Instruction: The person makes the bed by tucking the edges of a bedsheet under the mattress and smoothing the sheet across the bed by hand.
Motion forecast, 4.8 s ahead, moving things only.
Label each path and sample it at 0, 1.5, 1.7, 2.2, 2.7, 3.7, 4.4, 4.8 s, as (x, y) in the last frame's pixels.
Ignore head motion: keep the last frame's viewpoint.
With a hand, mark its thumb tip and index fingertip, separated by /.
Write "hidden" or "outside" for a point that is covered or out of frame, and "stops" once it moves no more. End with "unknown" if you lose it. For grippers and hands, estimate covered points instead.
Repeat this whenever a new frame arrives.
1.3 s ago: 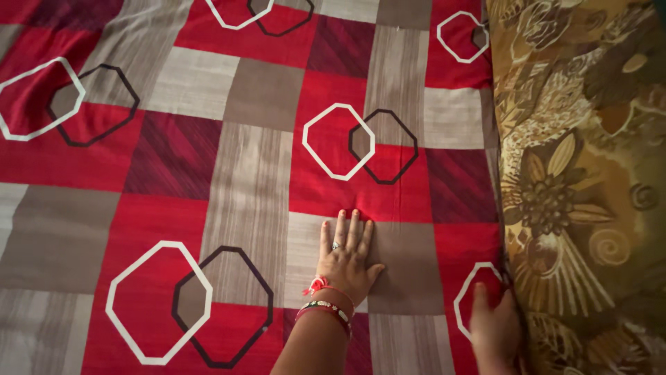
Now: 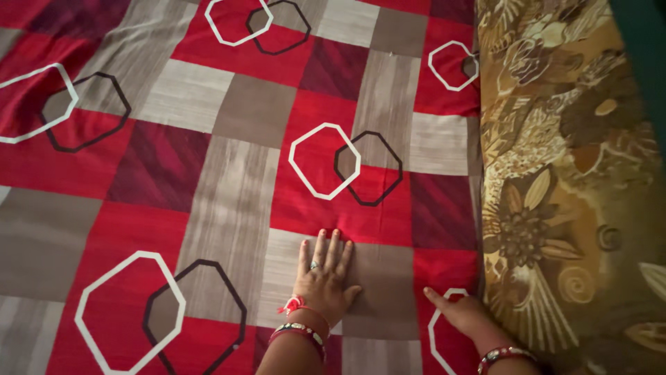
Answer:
left hand: (360, 286)/(349, 239) (363, 287)/(349, 239) (364, 287)/(349, 239) (361, 287)/(347, 239) (362, 287)/(348, 239) (360, 288)/(348, 240) (362, 285)/(349, 237) (378, 243)/(372, 199)
right hand: (428, 291)/(453, 313) (426, 289)/(463, 309) (427, 291)/(455, 315) (424, 288)/(462, 306) (426, 289)/(462, 308) (402, 283)/(440, 268) (420, 201)/(446, 178) (435, 196)/(480, 194)

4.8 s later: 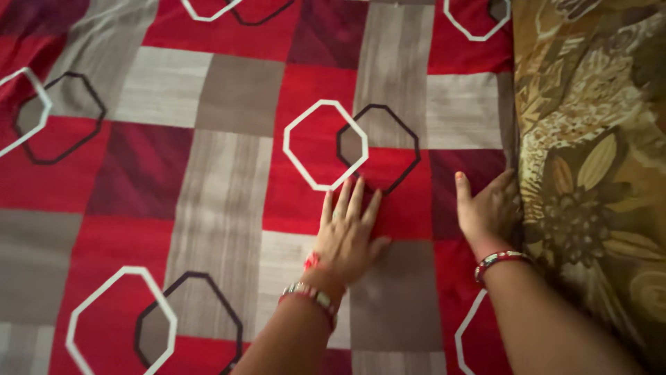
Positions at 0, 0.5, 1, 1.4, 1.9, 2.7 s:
red and grey checkered bedsheet: (239, 179) (276, 145) (276, 124) (272, 124) (279, 107) (284, 105)
left hand: (389, 240)/(378, 189) (404, 151)/(392, 104) (401, 143)/(388, 91) stops
right hand: (458, 176)/(515, 169) (457, 176)/(514, 167) (365, 88)/(385, 58) (463, 73)/(502, 53) (482, 53)/(503, 82) (486, 108)/(508, 118)

